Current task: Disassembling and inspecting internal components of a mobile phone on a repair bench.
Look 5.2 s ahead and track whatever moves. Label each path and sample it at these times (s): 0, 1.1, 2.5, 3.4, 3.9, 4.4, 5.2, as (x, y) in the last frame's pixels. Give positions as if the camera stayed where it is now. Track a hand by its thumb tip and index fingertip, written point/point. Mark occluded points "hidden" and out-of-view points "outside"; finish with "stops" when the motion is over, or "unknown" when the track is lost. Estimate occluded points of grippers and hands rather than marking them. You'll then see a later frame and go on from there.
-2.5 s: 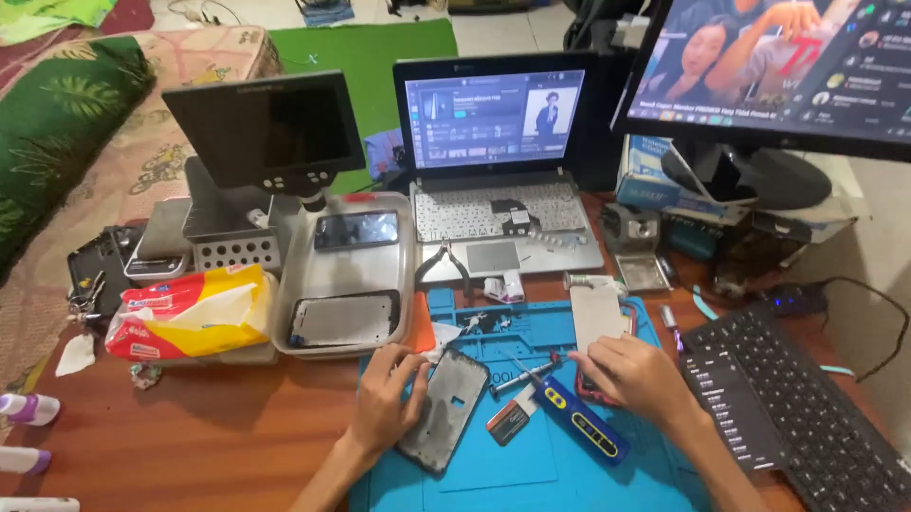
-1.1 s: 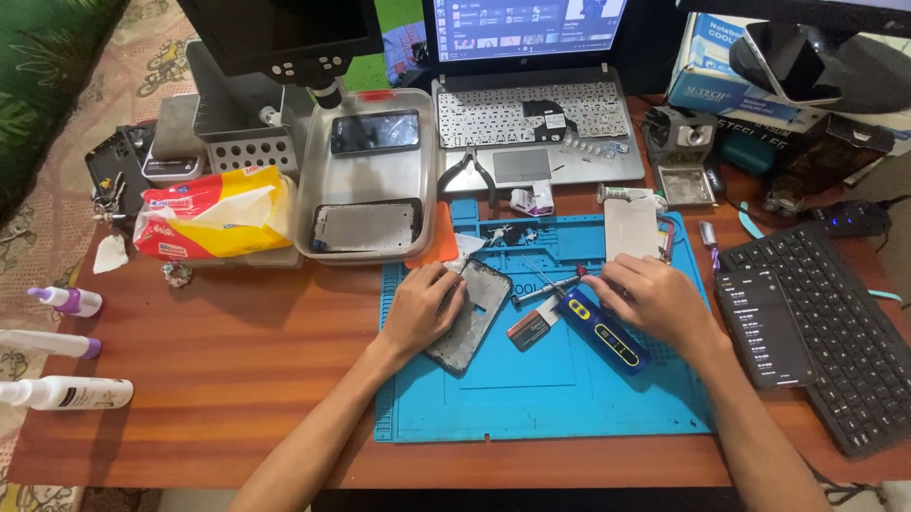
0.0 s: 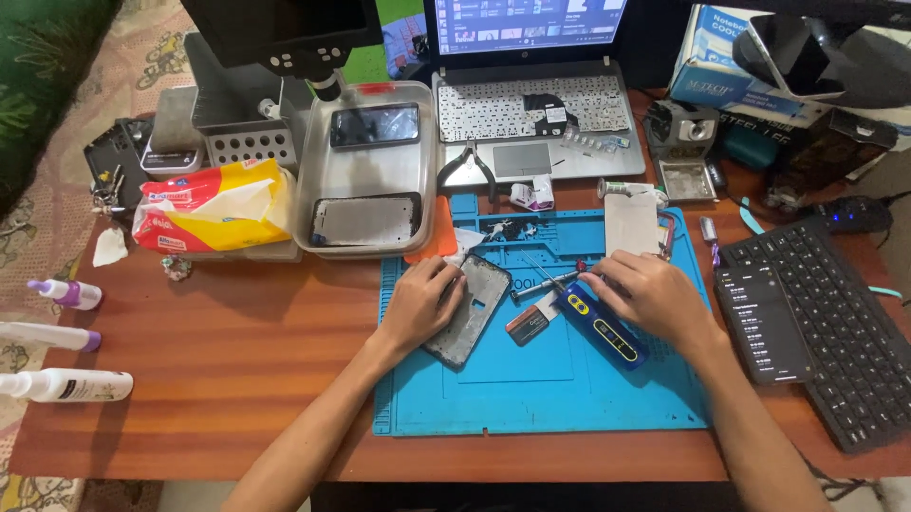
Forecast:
blue electric glue remover tool: (601, 326) (601, 326) (596, 309) (624, 285) (613, 288) (605, 301) (589, 303)
small metal precision screwdriver: (544, 286) (544, 286) (544, 286) (551, 282) (538, 273) (529, 265) (521, 273)
small red magnetizer ring: (581, 266) (581, 266) hidden (568, 271) (562, 257) (546, 249) (547, 250)
flat pry blade with black and orange handle: (532, 320) (532, 320) (532, 320) (532, 320) (548, 303) (540, 295) (555, 294)
right hand: (586, 278)/(592, 278) (593, 274)/(600, 277) (572, 299)/(595, 273) (617, 256)/(604, 239) (581, 272)/(594, 237) (573, 278)/(571, 256) (551, 286)/(566, 253)

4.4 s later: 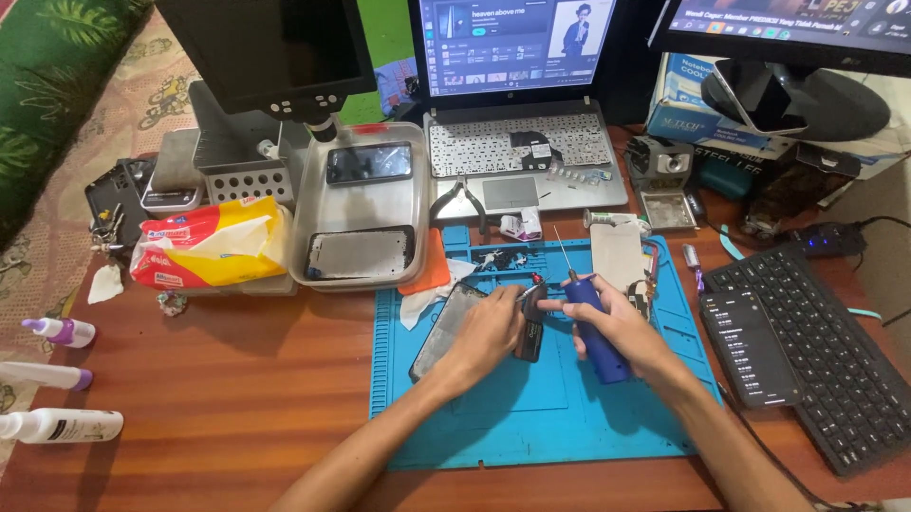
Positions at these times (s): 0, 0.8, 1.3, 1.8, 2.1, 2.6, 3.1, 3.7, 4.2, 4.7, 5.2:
blue electric glue remover tool: (595, 330) (580, 332) (571, 339) (583, 315) (585, 345) (584, 355) (569, 361) stops
small metal precision screwdriver: (521, 296) (513, 304) (488, 290) (476, 281) (477, 280) (478, 273) (496, 293) (502, 298) (519, 314) (520, 322) (505, 312)
small red magnetizer ring: (537, 280) (537, 281) (506, 267) (495, 258) (489, 259) (489, 260) (509, 289) (520, 292) (532, 313) (544, 311) (570, 292)
left hand: (516, 310)/(524, 296) (519, 306)/(531, 302) (498, 286)/(511, 290) (484, 283)/(502, 284) (484, 276)/(496, 293) (485, 274)/(489, 310) (510, 296)/(497, 314) (503, 304)/(503, 299) (502, 319)/(517, 317) (502, 319)/(519, 325) (498, 313)/(500, 319)
right hand: (563, 308)/(561, 286) (542, 316)/(556, 283) (539, 326)/(553, 292) (558, 315)/(572, 269) (564, 327)/(585, 289) (556, 332)/(575, 301) (551, 308)/(555, 276) (548, 303)/(542, 287) (536, 326)/(530, 312) (535, 328)/(530, 317) (567, 286)/(561, 286)

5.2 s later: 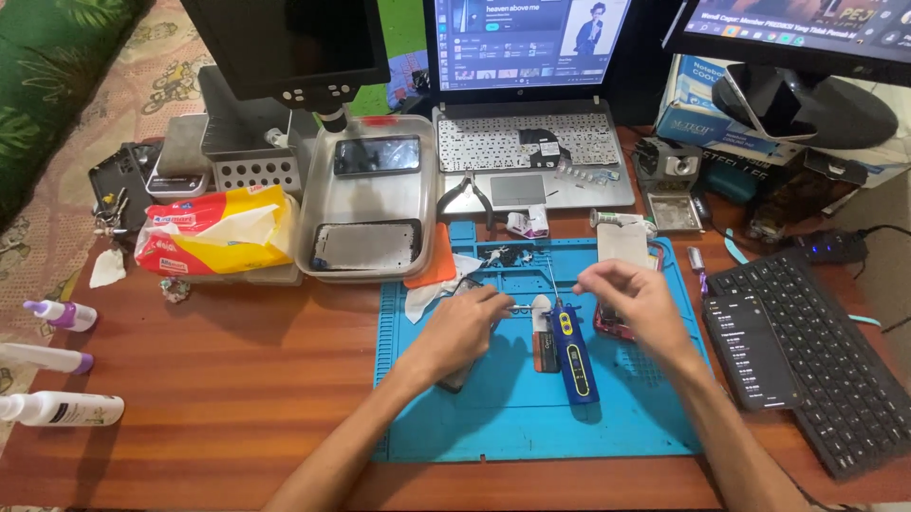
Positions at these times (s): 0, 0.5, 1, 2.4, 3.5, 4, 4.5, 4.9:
small metal precision screwdriver: (512, 307) (507, 298) (511, 302) (520, 322) (521, 325) (525, 330) (514, 323) (536, 333)
small red magnetizer ring: (578, 289) (569, 309) (557, 312) (548, 310) (553, 311) hidden hidden hidden
left hand: (505, 308)/(507, 314) (511, 298)/(520, 307) (517, 301)/(529, 304) (537, 323)/(545, 319) (533, 333)/(536, 333) (540, 341)/(545, 332) (542, 326)/(545, 318) (543, 333)/(553, 321)
right hand: (576, 283)/(570, 283) (578, 289)/(569, 312) (566, 316)/(555, 301) (551, 316)/(550, 306) (552, 321)/(546, 314) (557, 330)/(549, 327) (578, 292)/(574, 295) (571, 297)/(564, 298)

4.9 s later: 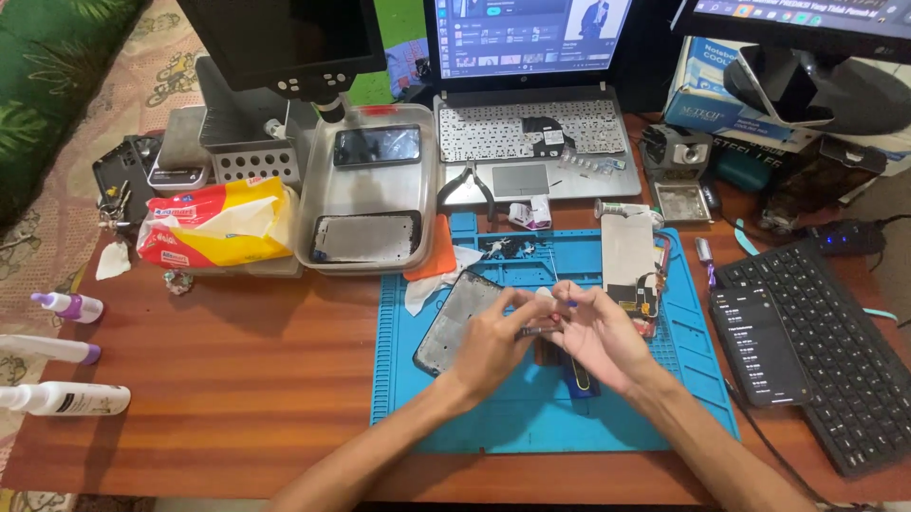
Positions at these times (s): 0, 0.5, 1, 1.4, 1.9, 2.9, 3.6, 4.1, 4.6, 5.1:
small metal precision screwdriver: (535, 329) (511, 314) (493, 321) (493, 316) (490, 312) (421, 284) (548, 258) (626, 260) (619, 268) (600, 244)
small red magnetizer ring: hidden hidden (539, 304) (540, 299) (533, 300) (476, 212) hidden hidden hidden hidden
left hand: (543, 328)/(553, 316) (550, 316)/(552, 303) (527, 299)/(543, 293) (528, 299)/(543, 293) (528, 304)/(535, 299) (447, 281)/(447, 295) (563, 262)/(552, 283) (623, 272)/(612, 240) (623, 285)/(602, 242) (612, 270)/(599, 237)
right hand: (571, 292)/(565, 293) (578, 300)/(581, 323) (554, 307)/(548, 296) (555, 305)/(546, 291) (539, 313)/(533, 300) (485, 220)/(485, 214) (676, 256)/(677, 263) (666, 272)/(669, 271) (666, 273)/(665, 272) (663, 251)/(659, 249)

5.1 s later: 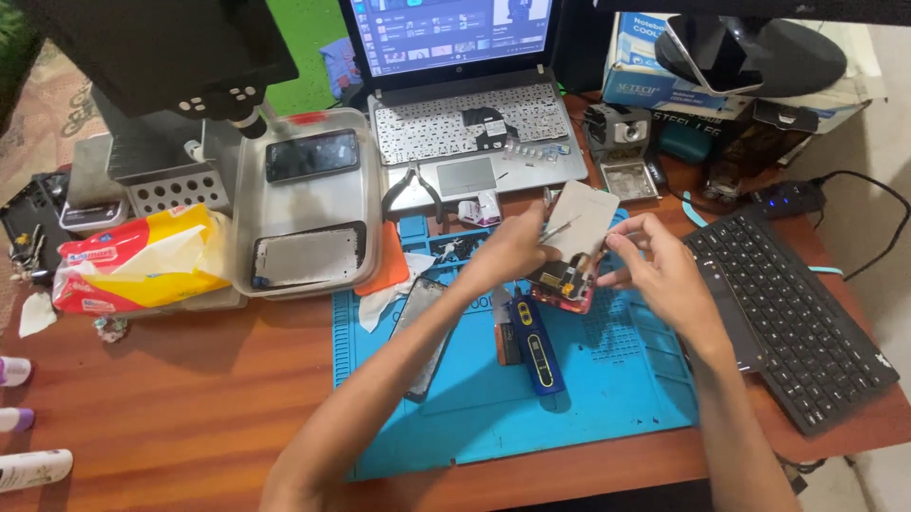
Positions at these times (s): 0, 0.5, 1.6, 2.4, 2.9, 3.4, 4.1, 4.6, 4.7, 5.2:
small metal precision screwdriver: (549, 235) (408, 310) (398, 286) (448, 290) (448, 275) (434, 305) hidden hidden hidden hidden
gray phone frame with black rim: (424, 336) hidden hidden (445, 335) (443, 333) (437, 366) hidden hidden hidden hidden
opened red phone with silver-backed screen: (574, 247) (419, 331) (394, 354) (422, 324) (419, 322) (421, 348) (315, 225) (316, 191) (322, 196) (326, 194)
left hand: (564, 260)/(548, 227) (422, 331)/(414, 298) (418, 298)/(423, 279) (459, 364)/(405, 293) (434, 359)/(407, 287) (419, 391)/(414, 311) (303, 271)/(311, 206) (305, 225)/(321, 146) (313, 230)/(327, 154) (313, 229)/(328, 189)
right hand: (608, 238)/(606, 234) (455, 320)/(456, 318) (408, 336)/(398, 265) (445, 304)/(444, 290) (440, 300)/(442, 282) (455, 373)/(415, 298) (357, 256)/(345, 188) (361, 210)/(347, 166) (361, 200)/(344, 164) (356, 150)/(341, 138)

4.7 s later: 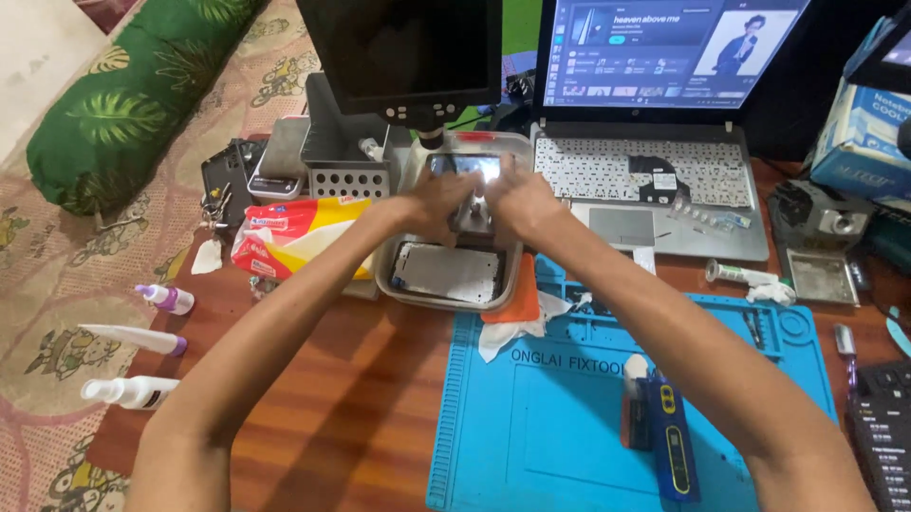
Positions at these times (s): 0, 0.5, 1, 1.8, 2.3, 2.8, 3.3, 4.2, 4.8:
blue electric glue remover tool: (669, 437) (669, 437) (669, 437) (669, 437) (669, 437) (669, 437) (669, 437) (661, 431) (718, 384)
small metal precision screwdriver: hidden hidden (604, 235) (616, 233) (615, 233) (624, 231) (650, 242) (684, 409) (737, 373)
dark intact smartphone: (465, 168) (465, 168) (480, 176) (480, 175) (478, 170) (475, 165) (472, 177) (569, 392) (563, 366)
left hand: (449, 243)/(483, 175) (452, 244)/(476, 209) (481, 187)/(489, 170) (476, 197)/(502, 167) (480, 177)/(497, 161) (476, 175)/(494, 153) (475, 198)/(504, 166) (576, 379)/(602, 338) (545, 324)/(585, 310)
right hand: (502, 226)/(496, 188) (526, 182)/(512, 167) (603, 243)/(615, 246) (614, 249)/(622, 251) (611, 247)/(618, 237) (618, 244)/(623, 223) (640, 264)/(652, 251) (641, 428)/(695, 432) (702, 393)/(726, 377)

